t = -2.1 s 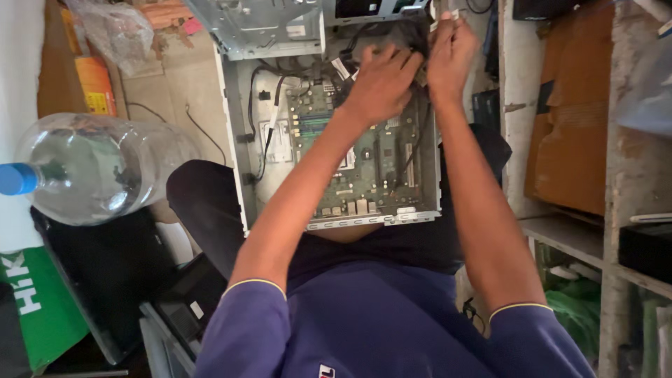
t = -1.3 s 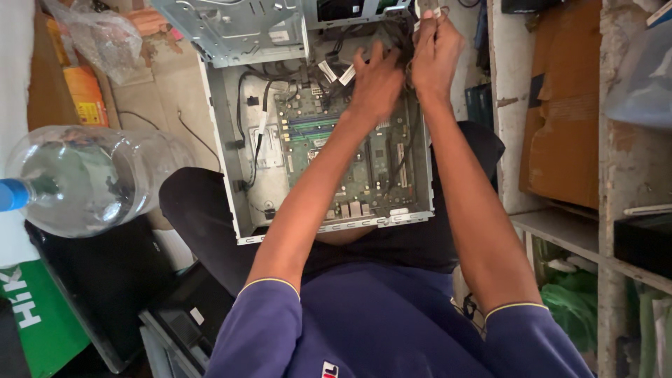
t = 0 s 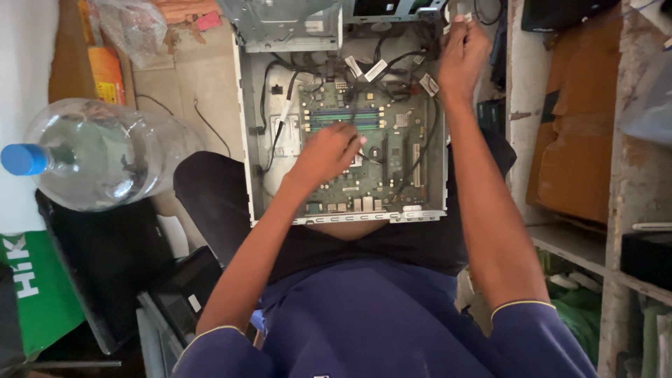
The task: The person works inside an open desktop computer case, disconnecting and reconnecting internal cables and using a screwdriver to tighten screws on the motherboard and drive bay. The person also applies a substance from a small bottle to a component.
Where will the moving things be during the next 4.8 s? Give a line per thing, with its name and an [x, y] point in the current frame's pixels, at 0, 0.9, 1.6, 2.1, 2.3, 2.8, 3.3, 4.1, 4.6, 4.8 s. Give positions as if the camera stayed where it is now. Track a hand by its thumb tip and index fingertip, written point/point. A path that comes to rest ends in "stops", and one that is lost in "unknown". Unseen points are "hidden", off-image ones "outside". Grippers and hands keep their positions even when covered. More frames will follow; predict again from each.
left hand: [361, 141]/[353, 139] [376, 66]/[382, 36] [403, 88]/[411, 78] [405, 89]/[414, 83] [403, 96]/[404, 88] [406, 99]/[405, 90] [412, 93]/[419, 82] [415, 96]/[416, 88] [412, 96]/[414, 92] [415, 96]/[413, 93]

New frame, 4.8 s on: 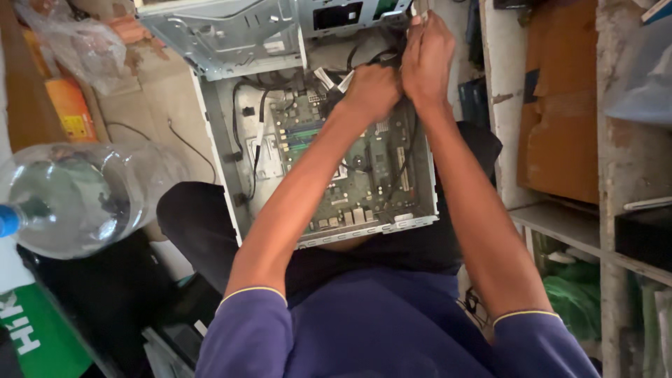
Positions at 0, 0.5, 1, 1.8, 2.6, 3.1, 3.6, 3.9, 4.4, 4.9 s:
left hand: [389, 96]/[387, 93] [388, 95]/[388, 91] [382, 89]/[383, 74] [386, 93]/[390, 84] [385, 96]/[385, 95] [381, 102]/[381, 100] [381, 106]/[390, 97] [388, 98]/[393, 92] [389, 95]/[387, 94] [390, 88]/[391, 71]

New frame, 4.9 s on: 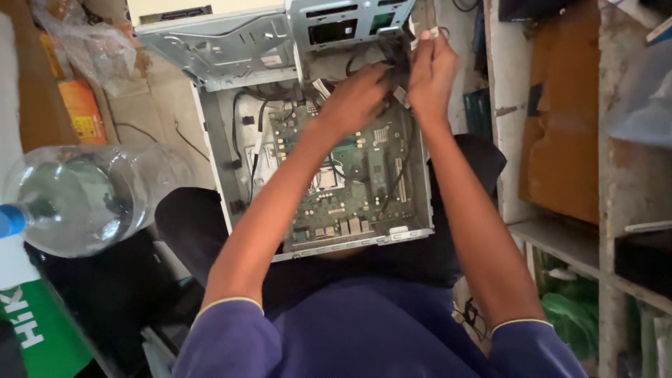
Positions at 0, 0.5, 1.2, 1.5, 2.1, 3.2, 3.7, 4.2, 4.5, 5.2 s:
open desktop computer case: [312, 146] [310, 120] [308, 120] [315, 139] [318, 145] [319, 147] [315, 147] [320, 149] [321, 139] [321, 148]
left hand: [387, 101]/[389, 85] [362, 131]/[366, 108] [370, 124]/[383, 110] [375, 111]/[388, 107] [368, 116]/[371, 109] [366, 113]/[370, 106] [376, 114]/[380, 104] [387, 108]/[394, 95] [357, 156]/[361, 136] [370, 129]/[379, 120]
right hand: [427, 33]/[419, 57] [430, 30]/[426, 60] [426, 34]/[422, 65] [429, 38]/[416, 47] [420, 31]/[419, 50] [407, 39]/[408, 43] [410, 40]/[410, 44] [411, 46]/[410, 46] [416, 40]/[413, 52] [416, 35]/[418, 49]

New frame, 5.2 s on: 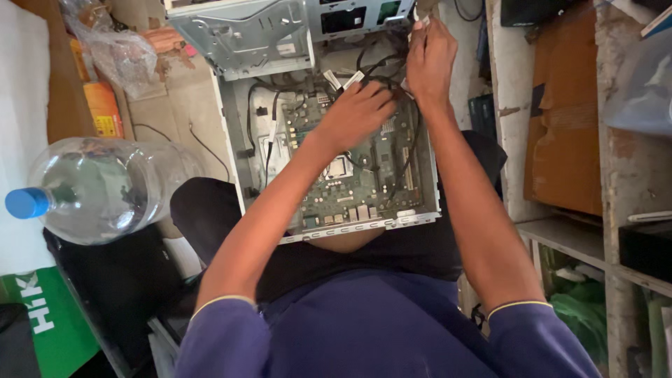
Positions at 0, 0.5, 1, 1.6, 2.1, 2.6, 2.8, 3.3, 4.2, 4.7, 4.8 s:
bundle of black cables with white tags: [413, 31] [411, 30] [413, 27] [412, 25] [395, 42] stops
black connector cable: [358, 163] [358, 163] [346, 149] [331, 132] [333, 134] [342, 130] [321, 95] [326, 79] [331, 69] [323, 76] [323, 77]
left hand: [374, 117]/[383, 108] [397, 97]/[398, 92] [393, 110]/[404, 94] [341, 167]/[339, 160] [346, 176]/[341, 164] [343, 181]/[348, 166] [340, 184]/[350, 164] [339, 181]/[341, 159] [340, 183]/[347, 162] stops
right hand: [419, 23]/[421, 38] [420, 21]/[420, 33] [422, 24]/[419, 36] [414, 20]/[419, 30] [393, 118]/[399, 67] [328, 136]/[324, 126] [312, 102]/[312, 92] [327, 93]/[329, 79] [329, 74]/[332, 64] [324, 79]/[310, 70] [321, 82]/[312, 71]

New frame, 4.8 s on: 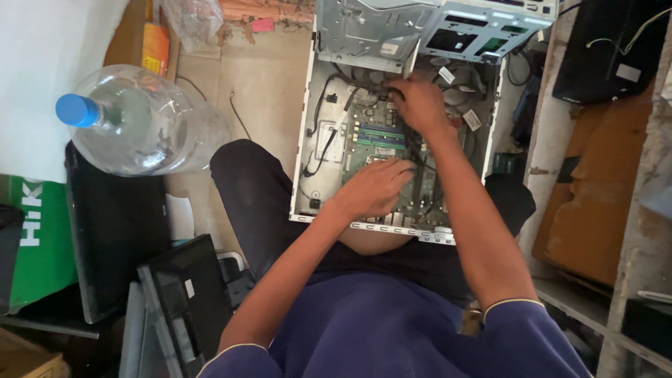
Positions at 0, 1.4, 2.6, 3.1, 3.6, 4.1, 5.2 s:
left hand: [392, 192]/[407, 175] [385, 132]/[378, 98] [352, 151]/[352, 142] [352, 149]/[352, 142] [352, 150]/[352, 141] [362, 167]/[369, 137] [358, 162]/[368, 133]
right hand: [395, 96]/[390, 84] [390, 97]/[391, 85] [455, 124]/[446, 135] [410, 139]/[414, 132] [395, 121]/[404, 128] [398, 115]/[407, 122] [449, 70]/[450, 73]

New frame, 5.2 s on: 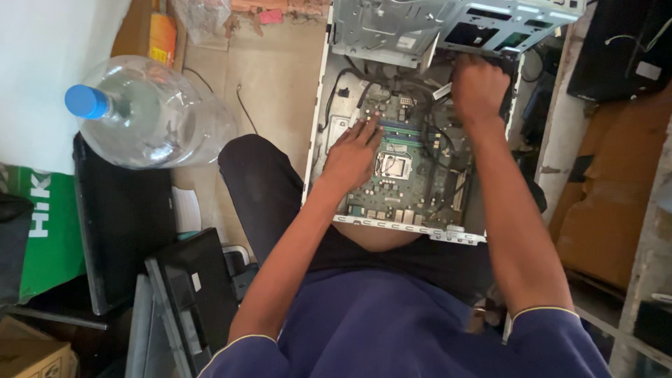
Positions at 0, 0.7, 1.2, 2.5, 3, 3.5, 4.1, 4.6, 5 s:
bundle of black cables with white tags: [467, 80] [463, 83] [470, 81] [470, 81] [466, 82] [517, 76] [524, 68] [510, 77] [500, 90]
right hand: [461, 65]/[462, 68] [435, 96]/[444, 81] [416, 122]/[417, 114] [412, 108]/[417, 115] [432, 89]/[439, 100] [550, 84]/[543, 84] [557, 73]/[559, 66] [518, 80]/[519, 79] [520, 142]/[516, 140]

